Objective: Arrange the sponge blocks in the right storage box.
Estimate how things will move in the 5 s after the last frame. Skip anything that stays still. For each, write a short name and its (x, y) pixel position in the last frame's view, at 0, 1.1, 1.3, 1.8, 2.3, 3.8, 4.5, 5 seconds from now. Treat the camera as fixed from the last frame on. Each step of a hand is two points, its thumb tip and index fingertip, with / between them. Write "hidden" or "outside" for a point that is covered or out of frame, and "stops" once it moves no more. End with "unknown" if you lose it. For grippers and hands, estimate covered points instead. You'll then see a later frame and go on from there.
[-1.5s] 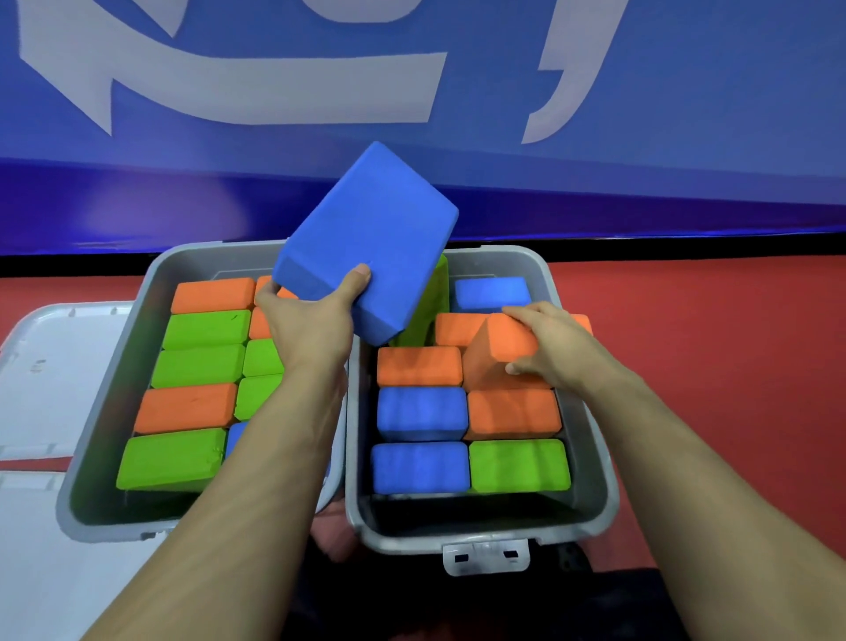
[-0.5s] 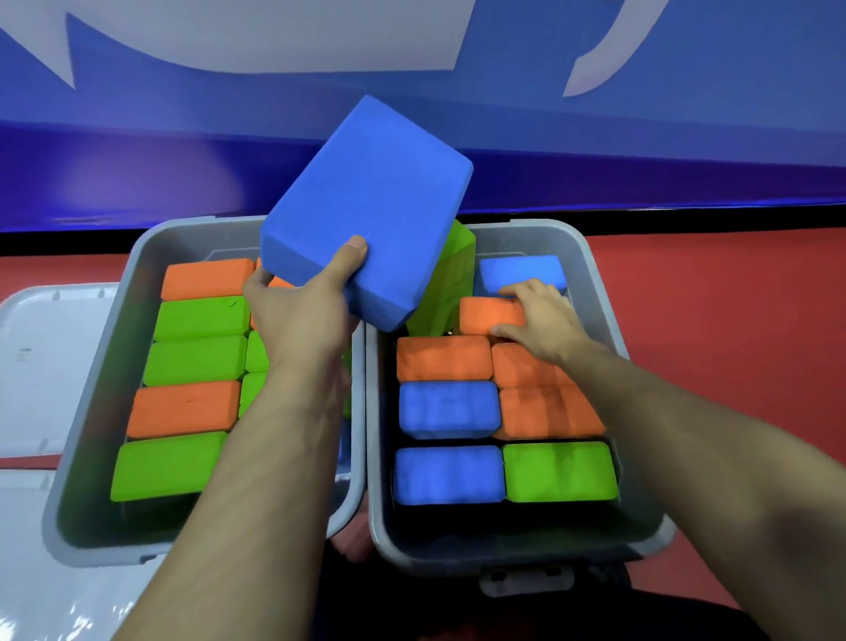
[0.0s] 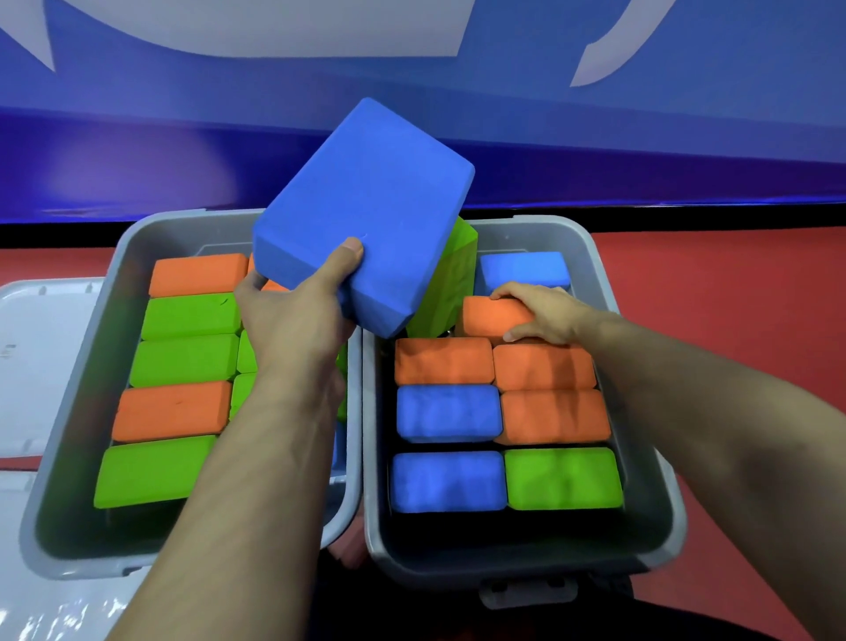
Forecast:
blue sponge block: (365, 215) (290, 193) (303, 201) (303, 198) (304, 195) (337, 203) (422, 232) (475, 236)
orange sponge block: (509, 317) (531, 321) stops
green sponge block: (447, 280) (425, 279) (429, 286) (433, 286) (438, 261) (435, 325) stops
left hand: (362, 243)/(305, 250) (300, 227)/(212, 246) (311, 234)/(227, 248) (311, 234)/(226, 246) (312, 230)/(230, 244) (343, 238)/(254, 244) (409, 281)/(341, 186) (460, 255)/(461, 164)
right hand: (505, 338)/(494, 299) (439, 284)/(423, 221) (437, 289)/(421, 234) (444, 293)/(433, 240) (442, 258)/(452, 198) (435, 324)/(433, 292) (535, 322)/(568, 266) (557, 326)/(577, 270)

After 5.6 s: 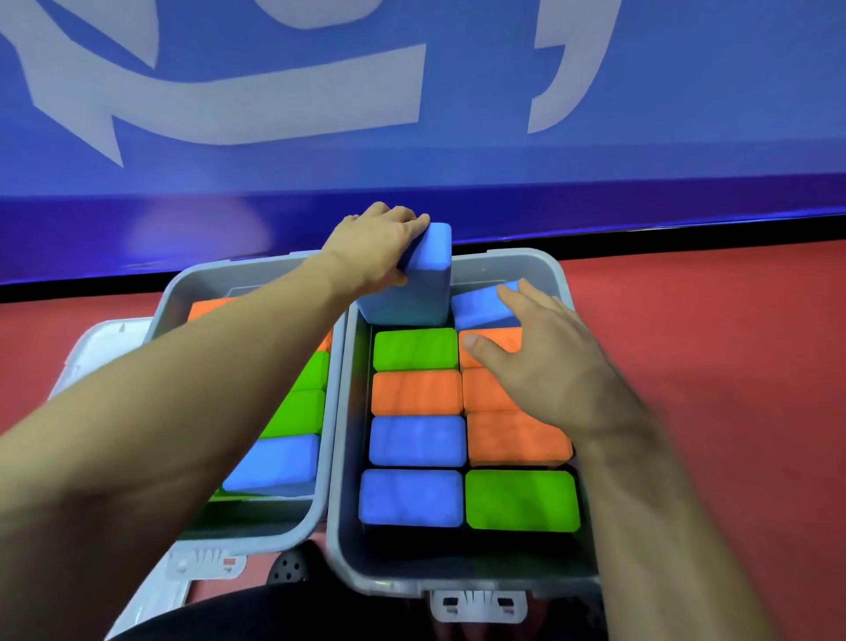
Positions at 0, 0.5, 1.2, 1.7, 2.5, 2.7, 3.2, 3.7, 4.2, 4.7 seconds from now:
blue sponge block: (410, 274) (408, 283) (405, 308) (412, 308) (419, 312) (417, 312) stops
left hand: (396, 275)/(420, 210) (437, 296)/(426, 255) (434, 309)/(424, 285) (437, 317)/(426, 287) (447, 315)/(440, 291) (442, 310)/(435, 297) (438, 334)/(421, 304) (447, 374)/(439, 340) (449, 379)/(439, 345) (441, 404)/(428, 366)
right hand: (464, 335)/(498, 282) (482, 342)/(516, 291) (448, 329)/(462, 290) (478, 323)/(468, 286) (480, 319)/(474, 287) (476, 315)/(474, 292) (475, 331)/(485, 301) (466, 377)/(476, 341) (465, 383)/(475, 348) (478, 411)/(484, 373)

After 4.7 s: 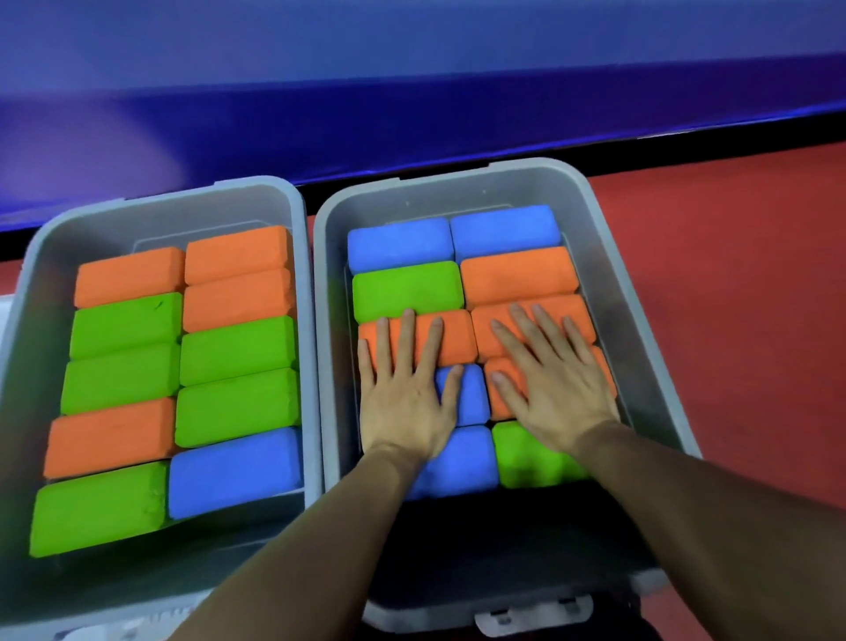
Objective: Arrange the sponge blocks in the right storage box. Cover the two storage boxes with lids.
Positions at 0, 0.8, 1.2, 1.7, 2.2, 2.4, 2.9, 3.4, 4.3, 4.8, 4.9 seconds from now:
white plastic lid: hidden outside outside outside outside outside hidden hidden outside (140, 397) (143, 395)
left hand: (455, 370)/(431, 322) (313, 309)/(313, 269) outside (123, 603)/(109, 615) (56, 626)/outside outside unknown
right hand: (501, 373)/(503, 324) (309, 384)/(303, 323) outside outside outside outside outside outside (131, 495)/(187, 398) (263, 483)/(300, 411) (256, 480)/(310, 404)

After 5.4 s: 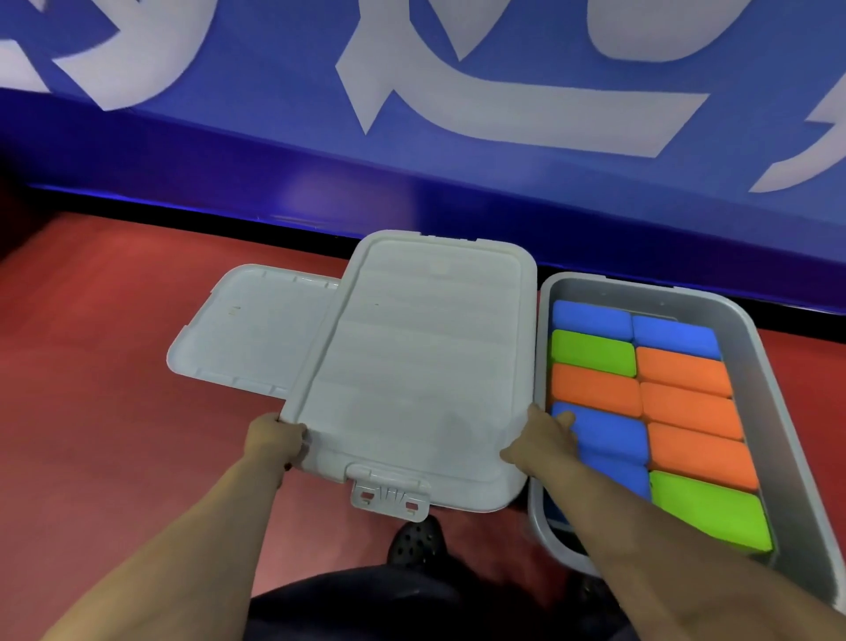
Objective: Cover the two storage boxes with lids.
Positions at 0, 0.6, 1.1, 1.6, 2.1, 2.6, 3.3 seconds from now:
left hand: (297, 437)/(297, 438) (401, 544)/(413, 429) (402, 522)/(410, 427) (400, 487)/(405, 428) (409, 441)/(400, 403) (397, 320)/(370, 291) (392, 309)/(363, 286)
right hand: (507, 451)/(528, 423) (502, 452)/(506, 391) (502, 452)/(506, 392) (502, 451)/(505, 391) (498, 446)/(505, 392) (452, 297)/(470, 264) (437, 248)/(464, 232)

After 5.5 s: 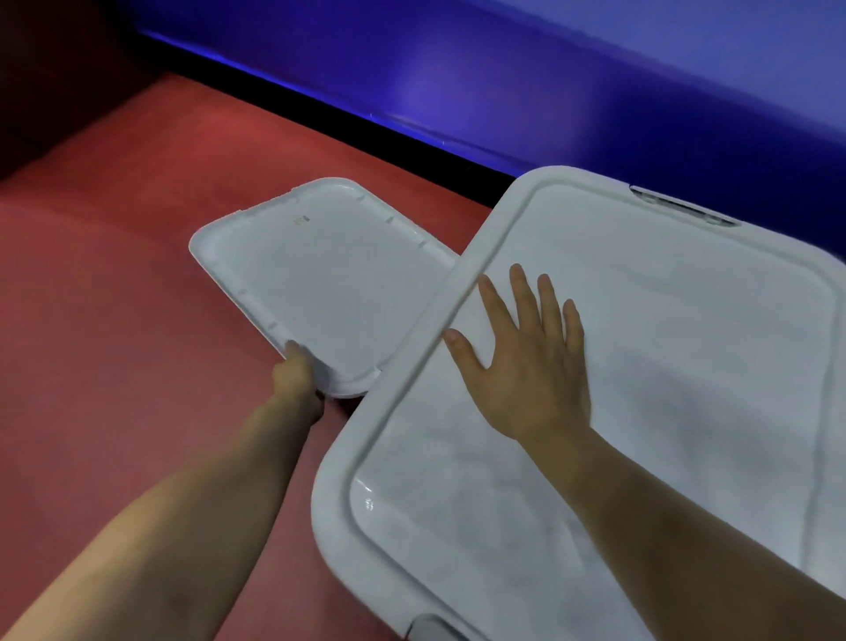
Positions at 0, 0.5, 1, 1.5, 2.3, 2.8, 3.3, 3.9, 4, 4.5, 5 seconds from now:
white plastic lid: (328, 282) (234, 136) outside outside outside outside outside outside outside outside outside
left hand: (295, 345)/(301, 361) (103, 179)/(109, 275) unknown
right hand: (458, 331)/(491, 278) (509, 296)/(526, 234) unknown

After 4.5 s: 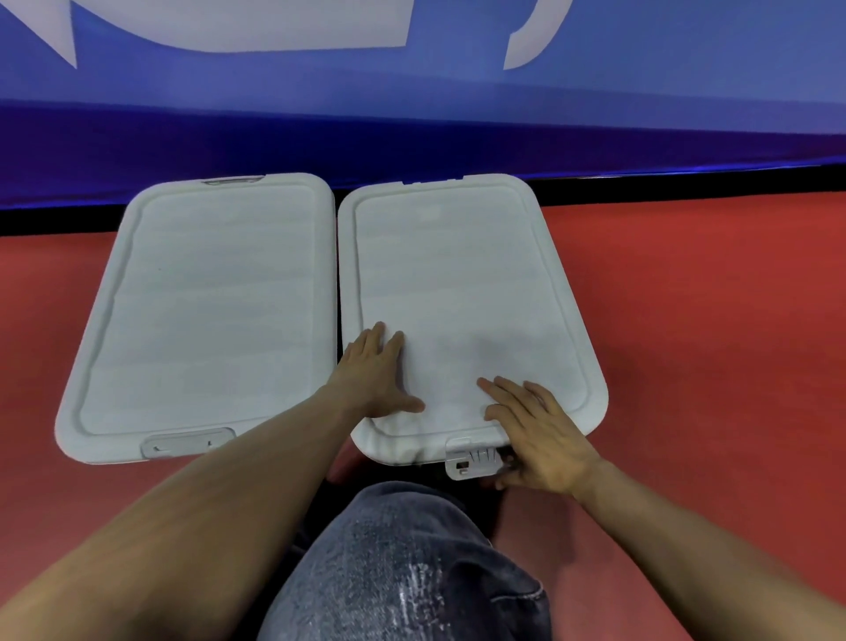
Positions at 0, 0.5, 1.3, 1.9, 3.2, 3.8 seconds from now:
white plastic lid: (463, 309) (462, 309) (461, 311) (461, 311) (457, 285) (457, 285)
left hand: (424, 404)/(396, 326) (425, 403)/(397, 327) (423, 405)/(398, 332) (423, 405)/(399, 333) (406, 222)/(390, 194) (407, 223)/(390, 194)
right hand: (502, 500)/(491, 419) (496, 478)/(488, 414) (493, 450)/(480, 394) (493, 425)/(489, 373) (412, 190)/(433, 172) (417, 189)/(436, 181)

